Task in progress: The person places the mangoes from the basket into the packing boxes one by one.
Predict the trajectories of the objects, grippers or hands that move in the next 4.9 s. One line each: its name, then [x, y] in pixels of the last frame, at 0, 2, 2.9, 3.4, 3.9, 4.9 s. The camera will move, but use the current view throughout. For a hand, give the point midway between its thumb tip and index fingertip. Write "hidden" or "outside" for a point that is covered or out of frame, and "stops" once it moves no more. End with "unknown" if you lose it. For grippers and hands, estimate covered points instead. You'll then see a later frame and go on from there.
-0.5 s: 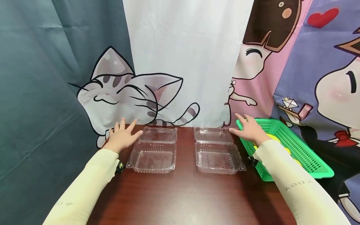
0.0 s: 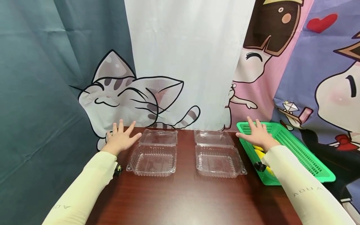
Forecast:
clear plastic clamshell box: [154, 156] [113, 158] [119, 157] stops
large yellow mango: hidden [269, 163] [269, 163] hidden hidden [199, 143]
left hand: [136, 128] [142, 140] [169, 154] stops
right hand: [243, 125] [225, 143] [221, 141] unknown

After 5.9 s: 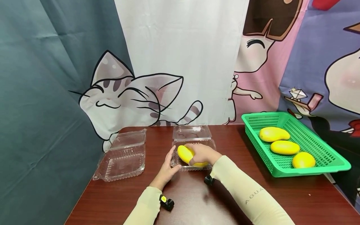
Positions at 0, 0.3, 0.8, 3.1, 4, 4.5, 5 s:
small yellow mango: [285, 148] [285, 148] [285, 148] hidden [229, 132] [207, 142] [203, 146]
right hand: [186, 155] [182, 156] [186, 145] unknown

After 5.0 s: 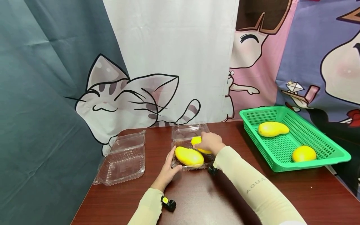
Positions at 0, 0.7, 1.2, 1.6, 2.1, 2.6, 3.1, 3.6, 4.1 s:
clear plastic clamshell box: [193, 148] [193, 148] [195, 148] [194, 152] [195, 157] [195, 154] [197, 158] [196, 153] [192, 146]
large yellow mango: [190, 157] [190, 157] [190, 157] [190, 161] [191, 168] [191, 168] [191, 168] [189, 158] [186, 150]
small yellow mango: [202, 145] [199, 147] [203, 149] [205, 154] [206, 160] [206, 160] [206, 160] [204, 153] [200, 144]
left hand: [178, 157] [178, 157] [167, 142] [167, 144] [167, 148] [166, 143] [168, 145] stops
right hand: [198, 141] [198, 144] [212, 132] [214, 138] [215, 141] [216, 132] [216, 137] [213, 141] [211, 142]

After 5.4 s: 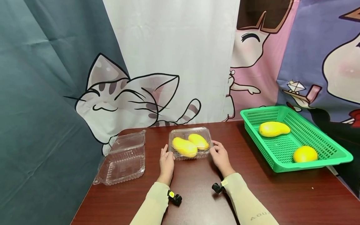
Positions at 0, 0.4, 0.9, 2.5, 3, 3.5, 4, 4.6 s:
clear plastic clamshell box: [124, 161] [124, 161] [124, 161] [124, 161] [124, 161] [128, 159] [145, 155] [174, 153]
clear plastic clamshell box: [191, 144] [191, 143] [191, 141] [227, 133] stops
large yellow mango: [184, 148] [184, 148] [183, 145] [221, 137] stops
small yellow mango: [199, 142] [199, 142] [197, 138] [234, 132] stops
left hand: [172, 157] [173, 156] [168, 147] [152, 137] [77, 155] [99, 160] [121, 158] [152, 153]
right hand: [212, 153] [212, 151] [188, 147] [224, 143] [225, 143] [226, 143] [226, 143] [225, 140]

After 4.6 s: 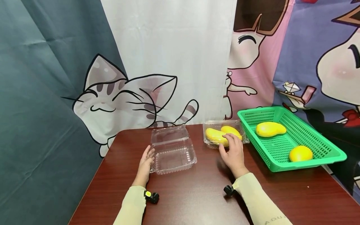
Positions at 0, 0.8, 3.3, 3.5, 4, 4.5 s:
long yellow mango: [271, 129] [271, 129] [263, 113] [245, 107] [200, 126] [182, 147]
right hand: [223, 140] [261, 112] [269, 107] [253, 103] [207, 124] [185, 148]

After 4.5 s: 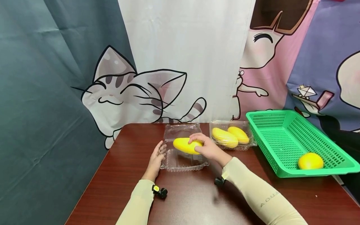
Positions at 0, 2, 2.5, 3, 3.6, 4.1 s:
long yellow mango: [188, 146] [179, 159] stops
plump yellow mango: [310, 162] [310, 162] [296, 139] [288, 127] [223, 121] [198, 143]

